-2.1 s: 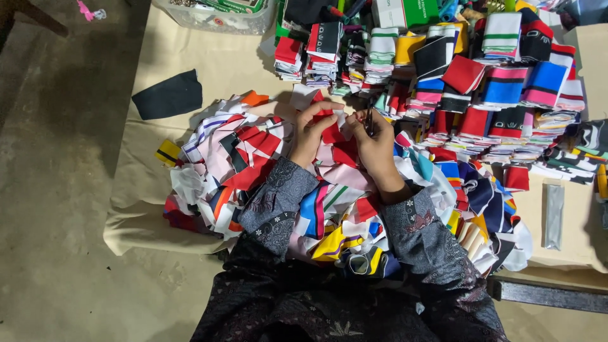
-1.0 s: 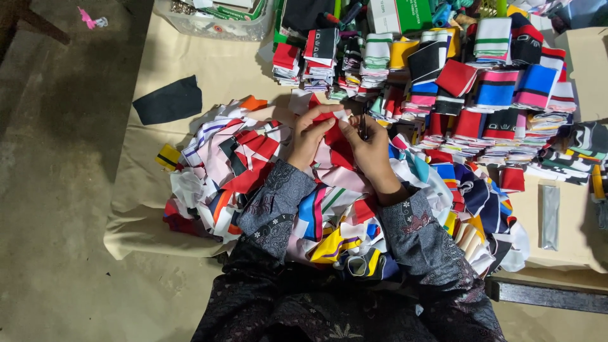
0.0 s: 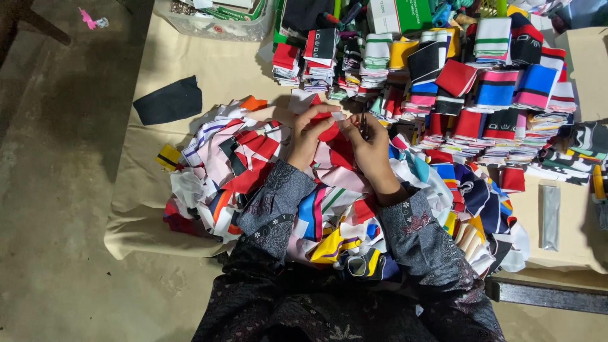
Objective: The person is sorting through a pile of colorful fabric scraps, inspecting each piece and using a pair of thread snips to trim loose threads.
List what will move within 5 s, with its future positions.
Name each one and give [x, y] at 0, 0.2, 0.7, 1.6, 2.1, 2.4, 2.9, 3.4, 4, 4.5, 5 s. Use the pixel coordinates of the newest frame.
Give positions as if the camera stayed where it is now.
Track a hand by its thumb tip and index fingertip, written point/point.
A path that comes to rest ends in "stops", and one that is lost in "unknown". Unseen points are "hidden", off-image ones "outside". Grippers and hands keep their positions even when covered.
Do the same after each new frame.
thread snips: [364, 127] [364, 128] [366, 127] [350, 130] [347, 133] [345, 135] [357, 130] [371, 125] [362, 130] [358, 129] [362, 138]
left hand: [334, 117]/[338, 104] [336, 119]/[339, 106] [338, 120]/[340, 106] [336, 118]/[339, 106] [333, 116]/[333, 105] [326, 113]/[328, 103] [332, 120]/[338, 108] [337, 122]/[341, 110] [323, 112]/[328, 104] [323, 110]/[330, 100] [332, 114]/[340, 105]
right hand: [345, 119]/[347, 124] [344, 121]/[346, 127] [350, 118]/[349, 124] [356, 115]/[346, 128] [347, 120]/[340, 137] [346, 124]/[336, 135] [345, 119]/[342, 134] [350, 115]/[352, 123] [343, 124]/[344, 130] [341, 122]/[341, 130] [374, 115]/[364, 111]

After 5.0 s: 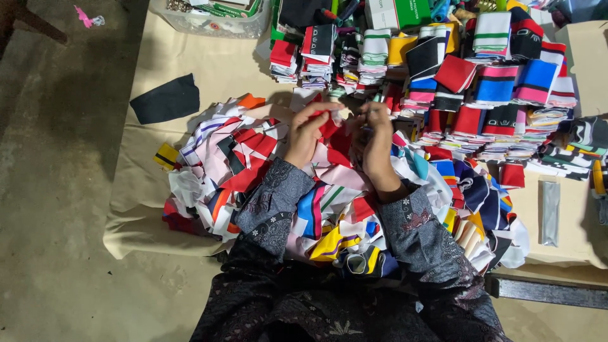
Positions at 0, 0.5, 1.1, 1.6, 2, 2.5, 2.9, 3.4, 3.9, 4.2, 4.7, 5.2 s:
thread snips: [361, 135] [350, 131] [350, 131] [350, 131] [349, 136] [348, 138] [347, 138] [351, 140] [351, 141] [353, 139] [352, 128] [350, 135]
left hand: [331, 111]/[338, 102] [324, 110]/[329, 101] [318, 111]/[321, 106] [329, 111]/[330, 100] [332, 113]/[334, 102] [335, 115]/[336, 101] [338, 120]/[339, 100] [338, 124]/[341, 105] [345, 126]/[344, 105] [332, 111]/[329, 94] [339, 113]/[341, 103] [347, 120]/[343, 127]
right hand: [373, 112]/[362, 107] [355, 117]/[337, 118] [390, 127]/[376, 106] [353, 115]/[341, 118] [351, 116]/[341, 122] [346, 124]/[335, 126] [343, 124]/[338, 134] [346, 121]/[344, 130] [345, 120]/[344, 132] [344, 122]/[344, 129] [355, 109]/[343, 123] [345, 114]/[339, 139]

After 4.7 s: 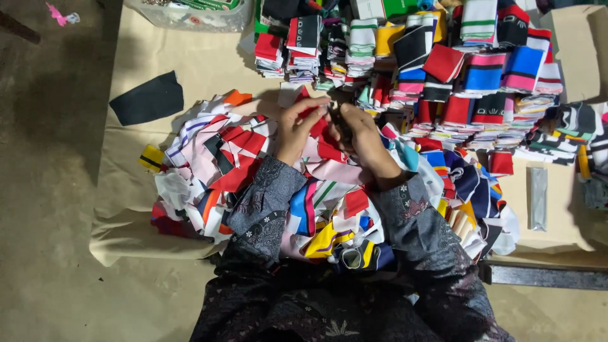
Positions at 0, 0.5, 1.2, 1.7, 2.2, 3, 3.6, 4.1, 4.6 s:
thread snips: [339, 123] [338, 131] [338, 132] [344, 136] [343, 124] [360, 131] [353, 134] stops
left hand: [326, 108]/[327, 98] [334, 116]/[331, 123] [334, 115]/[330, 126] [327, 114]/[327, 124] [329, 111]/[329, 110] [342, 124]/[349, 117] [346, 128]/[348, 131] [342, 126]/[344, 123] [342, 128]/[344, 123]
right hand: [341, 104]/[329, 119] [331, 110]/[327, 135] [334, 114]/[331, 132] [336, 113]/[334, 133] [342, 108]/[334, 123] [371, 112]/[356, 136] [354, 124]/[348, 139] [362, 120]/[345, 137] [368, 120]/[346, 140]

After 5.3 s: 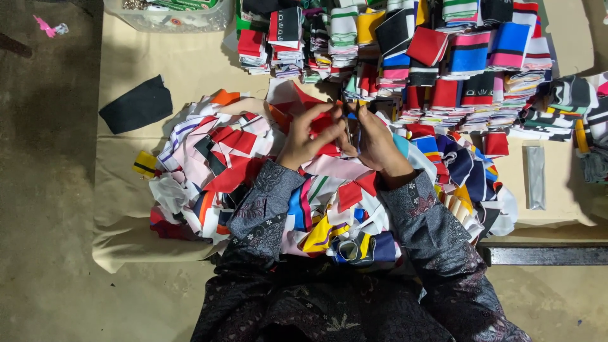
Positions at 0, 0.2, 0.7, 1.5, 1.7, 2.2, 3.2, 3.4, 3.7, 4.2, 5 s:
thread snips: [351, 120] [353, 115] [345, 118] [355, 113] [355, 113] [355, 118] [354, 114] [354, 114] [351, 113] [358, 118] [367, 115]
left hand: [343, 127]/[341, 111] [354, 135]/[348, 106] [345, 134]/[344, 111] [357, 140]/[353, 135] [348, 130]/[346, 122] [347, 134]/[338, 131] [353, 131]/[342, 141] [351, 135]/[343, 139] [350, 129]/[354, 132] [351, 149]/[336, 157] [361, 140]/[351, 135]
right hand: [362, 107]/[336, 111] [363, 105]/[338, 107] [352, 111]/[333, 111] [365, 106]/[342, 99] [372, 107]/[344, 99] [349, 113]/[341, 117] [349, 123]/[358, 145] [350, 121]/[352, 142] [350, 121]/[347, 125] [354, 111]/[347, 110] [352, 106]/[348, 106]

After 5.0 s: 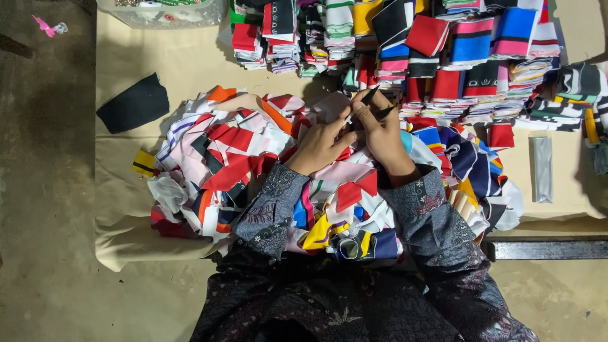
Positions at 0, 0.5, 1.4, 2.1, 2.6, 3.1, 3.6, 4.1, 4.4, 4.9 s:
thread snips: [366, 110] [363, 108] [360, 111] [363, 105] [346, 111] [334, 113] [345, 99] [346, 100] [349, 103] [348, 106]
red and white fabric strip: hidden hidden hidden [321, 114] [326, 130] [342, 138] stops
left hand: [360, 136]/[350, 131] [353, 131]/[346, 130] [354, 134]/[341, 134] [327, 105]/[322, 108] [346, 114]/[342, 100] [345, 111]/[336, 99] [338, 76]/[342, 69] [335, 80]/[343, 82] [342, 84]/[341, 88] [344, 88]/[344, 100]
right hand: [350, 101]/[346, 101] [353, 105]/[353, 96] [348, 122]/[350, 105] [358, 104]/[354, 102] [334, 121]/[333, 121] [334, 129]/[334, 120] [343, 109]/[337, 106] [340, 115]/[344, 118] [339, 119]/[346, 125] [337, 124]/[346, 133]

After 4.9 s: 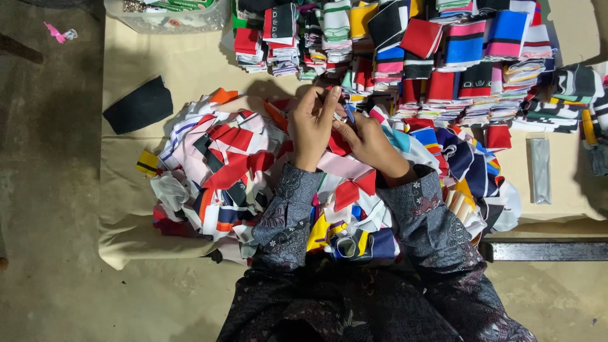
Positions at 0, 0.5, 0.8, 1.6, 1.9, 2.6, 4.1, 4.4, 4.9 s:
thread snips: [345, 108] [343, 109] [340, 109] [345, 101] [344, 102] [343, 100] [364, 106] [345, 120] [391, 109]
red and white fabric strip: [337, 142] [337, 142] [337, 142] [337, 142] [337, 142] [337, 142] [337, 142] [316, 111] [333, 118]
left hand: [340, 90]/[340, 101] [337, 92]/[340, 102] [331, 92]/[343, 92] [343, 98]/[349, 77] [341, 105]/[346, 82] [331, 94]/[333, 77] [289, 109]/[292, 106] [278, 107]/[280, 103] [281, 136]/[293, 140]
right hand: [335, 126]/[344, 135] [334, 127]/[342, 137] [336, 125]/[343, 135] [341, 112]/[345, 132] [343, 116]/[348, 136] [348, 109]/[344, 117] [332, 115]/[340, 95] [326, 126]/[325, 117] [364, 112]/[364, 101]

